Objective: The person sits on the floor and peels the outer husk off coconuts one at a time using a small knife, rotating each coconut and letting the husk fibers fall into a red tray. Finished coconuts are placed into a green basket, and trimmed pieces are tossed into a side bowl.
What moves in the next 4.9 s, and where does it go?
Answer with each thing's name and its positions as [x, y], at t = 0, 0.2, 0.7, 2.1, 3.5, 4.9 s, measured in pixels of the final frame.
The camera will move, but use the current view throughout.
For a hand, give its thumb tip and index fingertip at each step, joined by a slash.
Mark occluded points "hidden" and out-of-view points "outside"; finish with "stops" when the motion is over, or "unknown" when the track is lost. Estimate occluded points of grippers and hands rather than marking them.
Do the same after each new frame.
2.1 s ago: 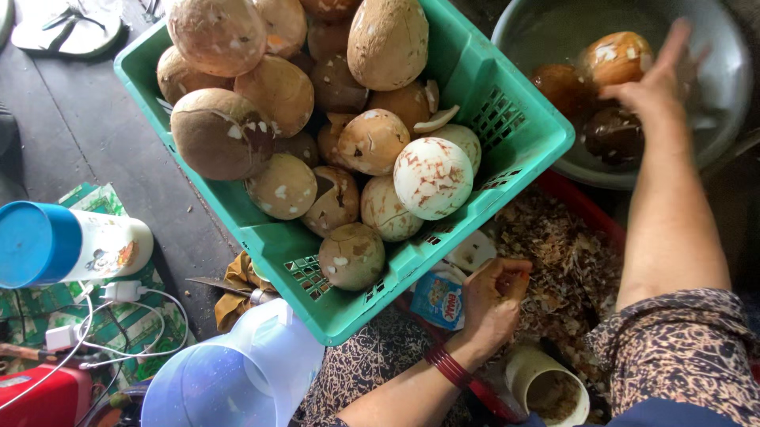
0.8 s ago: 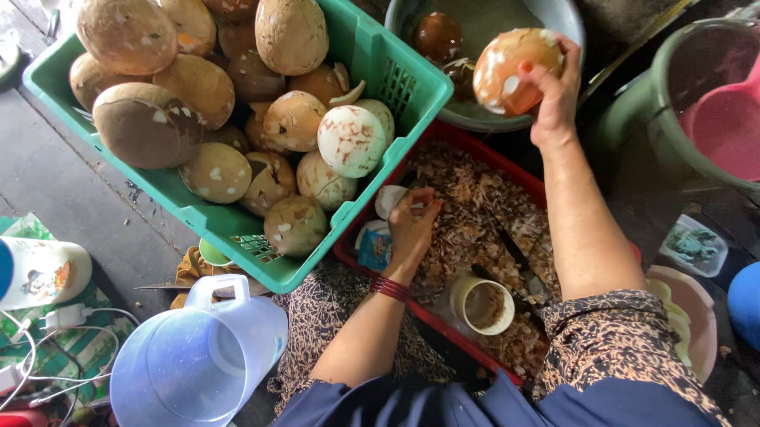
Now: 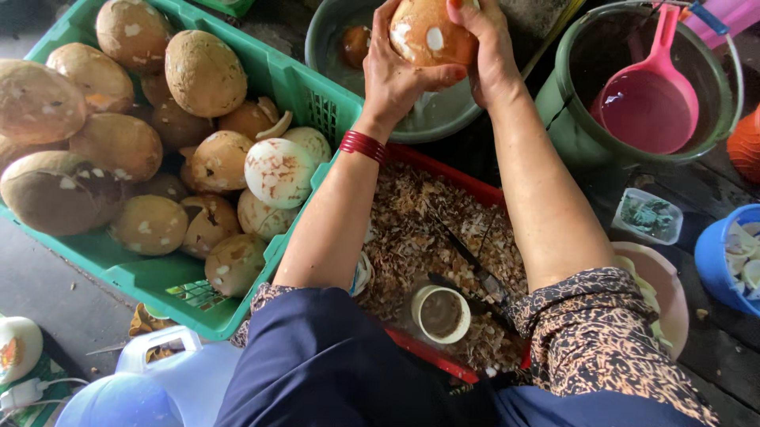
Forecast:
wet orange-brown coconut with white patches: [432, 31] [440, 26] [415, 53] [411, 72] [453, 333] [448, 325]
small dark-bladed knife: [479, 270] [479, 270] [479, 270] [494, 279] [512, 348] [454, 357]
left hand: [460, 70]/outside [468, 65]/outside [439, 69]/[388, 18] [432, 102]/[399, 24] [461, 372]/[446, 300] [450, 376]/[445, 295]
right hand: [460, 8]/outside [473, 0]/outside [470, 247]/[470, 248] [488, 291]/[489, 276] [502, 340]/[495, 313] [441, 372]/[480, 311]

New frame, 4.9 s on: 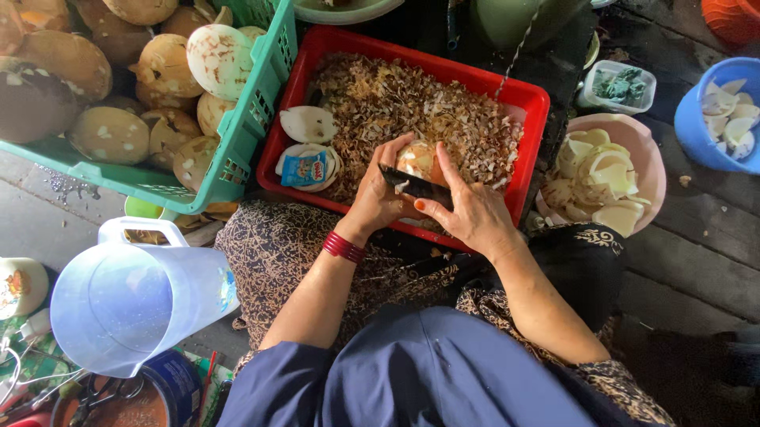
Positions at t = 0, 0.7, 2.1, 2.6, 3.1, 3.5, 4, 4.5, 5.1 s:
small dark-bladed knife: [427, 190] [435, 187] [435, 189] [434, 180] [444, 190] [433, 180] [452, 176] [431, 173] [429, 170]
right hand: [417, 204]/[444, 139] [425, 193]/[453, 142] [420, 195]/[452, 142] [427, 187]/[451, 153] [434, 198]/[463, 141] [425, 192]/[451, 147] [447, 172]/[465, 138] [429, 176]/[450, 157] [421, 180]/[450, 147]

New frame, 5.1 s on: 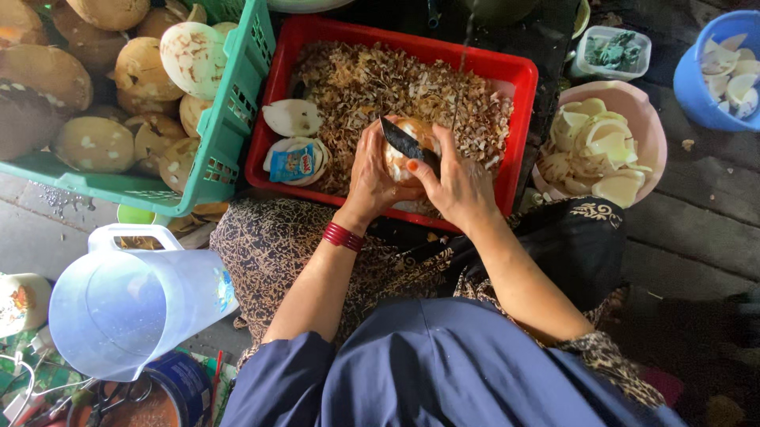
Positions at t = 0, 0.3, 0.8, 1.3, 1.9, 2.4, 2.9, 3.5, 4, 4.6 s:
small dark-bladed knife: [418, 152] [424, 127] [425, 148] [422, 131] [408, 152] [435, 149] [405, 167] [405, 170] [407, 169] [417, 156]
right hand: [411, 163]/[438, 127] [419, 137]/[437, 131] [420, 153]/[442, 131] [420, 138]/[437, 129] [408, 160]/[431, 134] [427, 151]/[433, 130] [397, 176]/[426, 125] [395, 182]/[427, 125] [401, 179]/[436, 125] [416, 169]/[445, 125]

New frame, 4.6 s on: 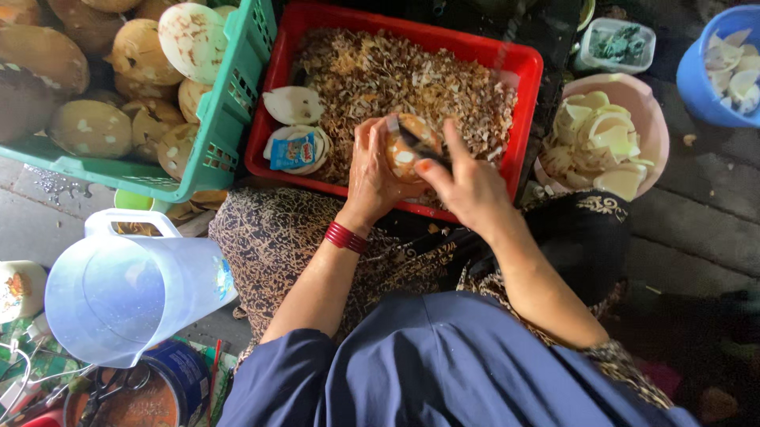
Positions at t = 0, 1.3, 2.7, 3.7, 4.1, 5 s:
small dark-bladed knife: [425, 149] [469, 204] [414, 165] [407, 154] [404, 140] [404, 126]
left hand: [429, 184]/[394, 114] [418, 192]/[377, 117] [415, 190]/[392, 107] [409, 187]/[393, 107] [409, 189]/[393, 108] [413, 181]/[389, 106]
right hand: [425, 163]/[454, 119] [450, 140]/[436, 154] [408, 173]/[434, 109] [398, 166]/[429, 110] [397, 146]/[418, 109] [404, 144]/[420, 107]

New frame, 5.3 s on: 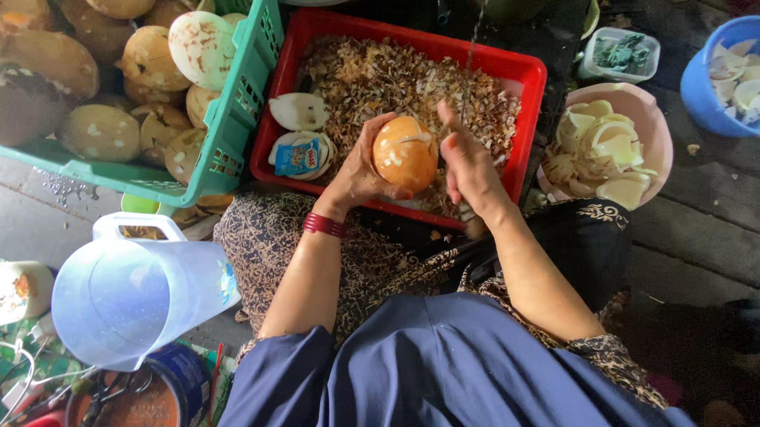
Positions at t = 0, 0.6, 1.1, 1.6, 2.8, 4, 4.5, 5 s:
small dark-bladed knife: [458, 178] [423, 156] [447, 162] [444, 151] [423, 137] [414, 168] [411, 153] [411, 159]
left hand: [412, 198]/[395, 115] [408, 196]/[392, 117] [420, 195]/[382, 118] [423, 185]/[369, 118] [433, 183]/[387, 119] [428, 184]/[397, 113] [435, 179]/[395, 113] [428, 178]/[398, 115]
right hand: [447, 145]/[444, 112] [422, 172]/[435, 120] [442, 160]/[437, 120] [439, 149]/[433, 126] [427, 150]/[440, 125] [417, 177]/[434, 127] [414, 155]/[430, 126] [411, 174]/[439, 138]

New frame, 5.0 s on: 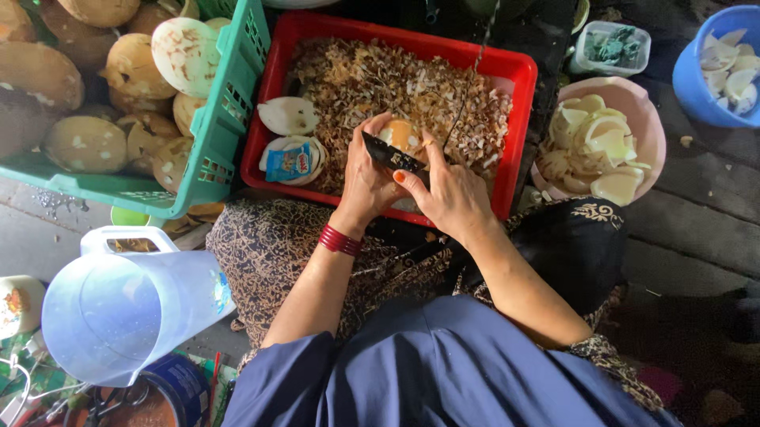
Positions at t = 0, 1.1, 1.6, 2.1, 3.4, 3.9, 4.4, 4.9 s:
small dark-bladed knife: [404, 161] [410, 154] [411, 116] [410, 150] [453, 206] [409, 152] [404, 151] [426, 113]
left hand: [421, 179]/[389, 117] [414, 183]/[387, 117] [417, 190]/[395, 119] [417, 185]/[392, 119] [422, 196]/[394, 123] [426, 182]/[389, 112] [413, 163]/[384, 117] [427, 175]/[381, 124]
right hand: [404, 176]/[431, 139] [409, 166]/[433, 125] [420, 126]/[428, 133] [407, 163]/[430, 129] [434, 125]/[423, 147] [413, 165]/[436, 125] [401, 164]/[433, 125] [424, 122]/[427, 123]

